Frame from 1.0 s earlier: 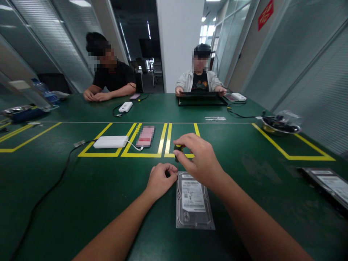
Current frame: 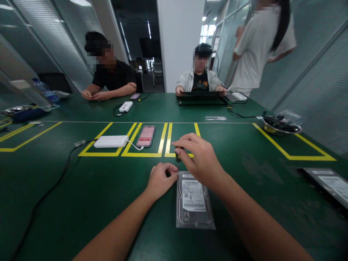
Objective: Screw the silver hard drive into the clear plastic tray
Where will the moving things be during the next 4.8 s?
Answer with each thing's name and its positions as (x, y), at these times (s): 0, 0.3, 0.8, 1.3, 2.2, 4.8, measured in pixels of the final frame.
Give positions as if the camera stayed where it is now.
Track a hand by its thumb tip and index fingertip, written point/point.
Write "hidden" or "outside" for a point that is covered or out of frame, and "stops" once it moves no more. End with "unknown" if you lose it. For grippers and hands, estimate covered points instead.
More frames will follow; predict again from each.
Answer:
black and yellow screwdriver: (178, 155) (178, 154) (220, 143) (225, 175) (218, 168) (217, 171)
right hand: (178, 149)/(172, 145) (177, 154)/(172, 146) (221, 146)/(222, 138) (227, 180)/(231, 184) (227, 182)/(220, 177) (312, 188)/(309, 186)

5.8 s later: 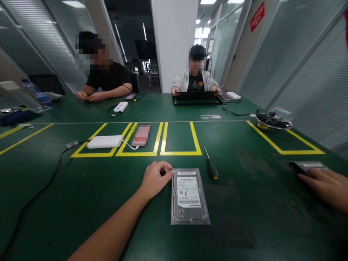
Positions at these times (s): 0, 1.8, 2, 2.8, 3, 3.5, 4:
left hand: (171, 171)/(172, 170) (171, 172)/(172, 170) (171, 172)/(171, 170) (187, 192)/(186, 189) (189, 193)/(190, 191) (185, 192)/(190, 191) (178, 183)/(180, 185)

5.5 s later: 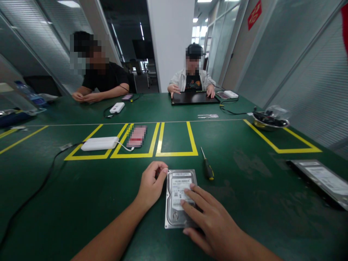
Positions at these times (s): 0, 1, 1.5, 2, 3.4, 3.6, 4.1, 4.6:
left hand: (166, 168)/(167, 170) (173, 172)/(175, 174) (189, 166)/(191, 169) (189, 165)/(191, 170) (190, 166)/(191, 171) (190, 168)/(191, 167) (185, 177)/(189, 177) (190, 182)/(189, 177)
right hand: (188, 230)/(179, 203) (184, 232)/(178, 203) (185, 233)/(177, 203) (185, 233)/(178, 203) (185, 232)/(178, 203) (185, 232)/(177, 204) (196, 199)/(193, 195) (207, 176)/(203, 166)

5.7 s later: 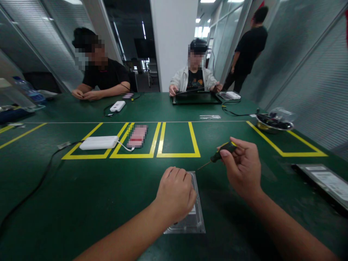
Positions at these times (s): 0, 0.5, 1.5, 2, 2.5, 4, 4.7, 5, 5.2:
black and yellow screwdriver: (216, 156) (214, 156) (212, 156) (197, 155) stops
right hand: (222, 151)/(230, 140) (218, 153)/(224, 143) (215, 153)/(219, 142) (195, 151)/(195, 147) (200, 146)/(201, 147) (202, 148)/(198, 143) (203, 146)/(199, 144) (200, 145)/(200, 145) (204, 145)/(201, 141)

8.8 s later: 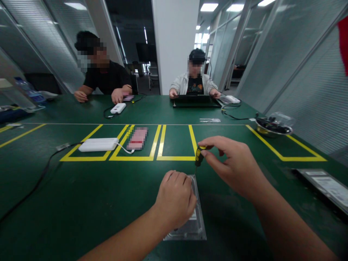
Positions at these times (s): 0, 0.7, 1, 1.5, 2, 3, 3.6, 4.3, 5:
left hand: (192, 190)/(192, 185) (192, 190)/(192, 185) (192, 190)/(192, 186) (193, 190)/(193, 186) (192, 182)/(192, 175) stops

